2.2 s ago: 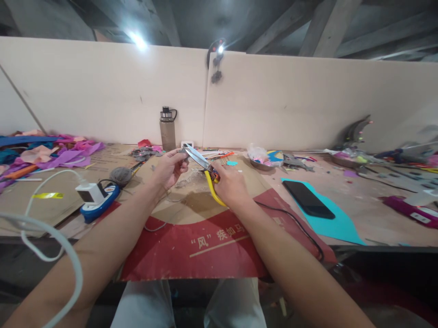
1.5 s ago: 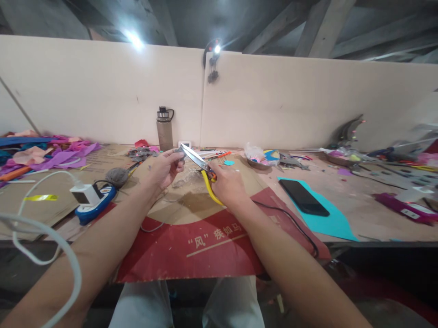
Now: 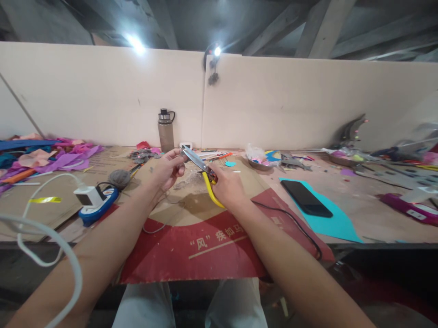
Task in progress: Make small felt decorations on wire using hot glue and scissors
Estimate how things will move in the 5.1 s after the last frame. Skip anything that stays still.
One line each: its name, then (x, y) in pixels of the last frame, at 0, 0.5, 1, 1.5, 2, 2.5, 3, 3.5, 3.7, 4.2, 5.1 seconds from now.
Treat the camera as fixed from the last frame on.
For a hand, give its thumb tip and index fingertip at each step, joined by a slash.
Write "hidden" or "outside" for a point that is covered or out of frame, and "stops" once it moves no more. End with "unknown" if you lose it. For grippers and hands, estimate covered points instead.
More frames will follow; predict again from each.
scissors with yellow and red handles: (205, 169) (205, 169) (206, 169) (205, 171) (205, 171) (205, 172) (205, 171) (208, 170) (206, 172) (206, 181) (202, 193)
left hand: (188, 157)/(186, 156) (187, 157)/(186, 155) (184, 154)/(183, 152) (181, 152)/(181, 154) (181, 152)/(180, 154) (182, 152)/(180, 153) (182, 152)/(180, 152) (184, 155)/(182, 151) (185, 155)/(183, 151) (185, 157)/(187, 153) (181, 159)/(177, 144)
right hand: (212, 177)/(208, 172) (212, 176)/(208, 169) (211, 177)/(207, 169) (213, 177)/(209, 173) (214, 176)/(210, 173) (212, 177)/(209, 174) (213, 176)/(209, 174) (207, 177)/(206, 175) (200, 180)/(202, 180) (196, 180)/(195, 184) unknown

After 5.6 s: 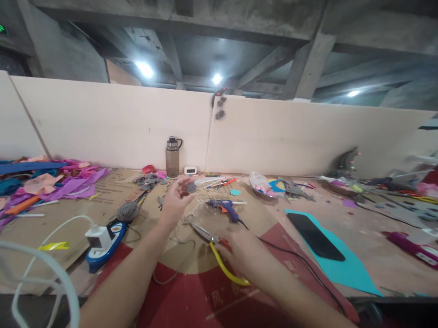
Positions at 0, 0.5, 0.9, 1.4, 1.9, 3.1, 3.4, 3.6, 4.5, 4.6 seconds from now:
small gray felt disc: (192, 188) (207, 203) (210, 203) (208, 200) stops
left hand: (197, 194)/(192, 180) (210, 208)/(209, 195) (193, 189)/(197, 199) (209, 207)/(209, 196) (209, 204)/(207, 199) (208, 204)/(204, 196) (210, 207)/(206, 198) stops
right hand: (215, 236)/(208, 227) (212, 201)/(213, 200) (216, 201)/(215, 197) (220, 197)/(216, 194) (214, 204)/(214, 197) (216, 205)/(213, 205) (214, 207)/(211, 208) stops

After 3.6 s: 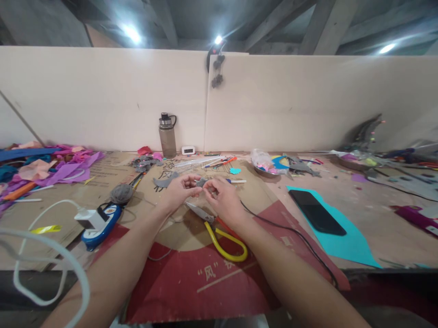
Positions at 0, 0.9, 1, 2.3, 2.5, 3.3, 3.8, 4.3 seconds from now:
small gray felt disc: (201, 183) (199, 180) (199, 181) (173, 178) stops
left hand: (203, 189)/(201, 180) (201, 188)/(198, 179) (202, 188)/(199, 180) (170, 169)/(166, 166) (168, 174)/(164, 171) (173, 180)/(167, 188) (179, 193)/(175, 198) (172, 165)/(171, 170)
right hand: (206, 189)/(205, 191) (205, 187)/(203, 187) (205, 188)/(204, 189) (201, 239)/(196, 255) (191, 268)/(180, 263) (196, 209)/(196, 215) (201, 228)/(201, 214) (211, 212)/(214, 206)

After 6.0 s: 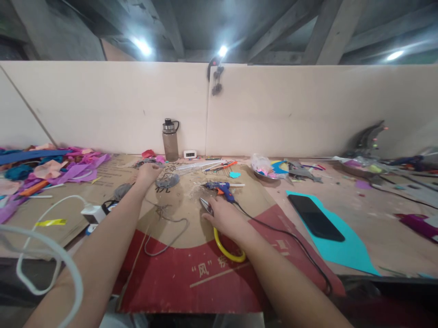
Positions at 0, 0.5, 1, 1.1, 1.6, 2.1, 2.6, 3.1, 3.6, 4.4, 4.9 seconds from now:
thin wire: hidden hidden hidden hidden hidden hidden (167, 167) (183, 180) (192, 189) (185, 183) (194, 189)
right hand: (205, 214)/(209, 207) (205, 215)/(209, 207) (206, 216)/(208, 206) (206, 216)/(208, 206) (205, 217)/(208, 207) (205, 217)/(208, 206) (172, 216)/(177, 210) (190, 183)/(194, 187) (195, 187)/(196, 187) (184, 199)/(188, 200) (196, 181)/(196, 183)

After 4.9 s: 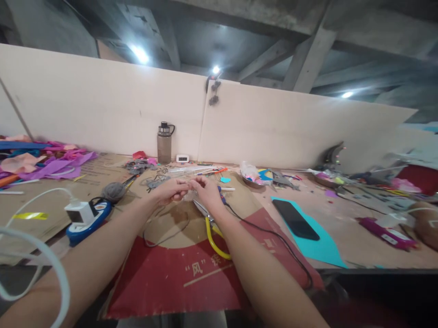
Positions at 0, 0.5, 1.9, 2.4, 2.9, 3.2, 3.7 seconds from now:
small turquoise felt piece: (225, 179) (225, 179) (225, 179) (224, 180) (222, 180) (222, 166) (190, 174)
thin wire: (190, 189) (195, 187) (189, 215) (187, 196) (186, 192) (185, 189) (185, 189)
left hand: (193, 185)/(189, 190) (195, 186)/(195, 189) (196, 213)/(196, 213) (193, 185)/(194, 187) (189, 183)/(191, 185) (190, 181)/(192, 181) (193, 179)/(190, 182)
right hand: (192, 180)/(191, 182) (195, 178)/(197, 185) (228, 176)/(227, 180) unknown

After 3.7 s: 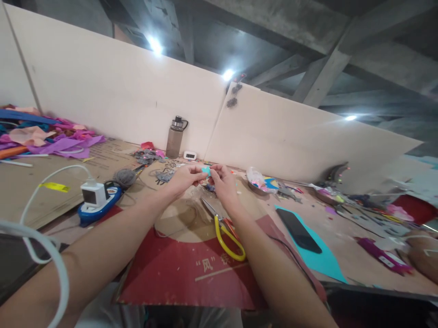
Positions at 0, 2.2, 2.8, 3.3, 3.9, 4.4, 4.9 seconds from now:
blue hot glue gun: (213, 188) (213, 188) (225, 190) (230, 181) (238, 168) (229, 169) (227, 171)
small turquoise felt piece: (206, 170) (204, 169) (198, 166) (196, 165) (198, 166) (199, 168) (201, 170)
left hand: (210, 175)/(204, 178) (208, 174)/(204, 174) (201, 170)/(200, 169) (199, 169)/(197, 166) (197, 166)/(193, 170) (198, 169)/(194, 173) (199, 170)/(195, 175)
right hand: (212, 170)/(211, 170) (245, 170)/(240, 171) (227, 196)/(228, 199) unknown

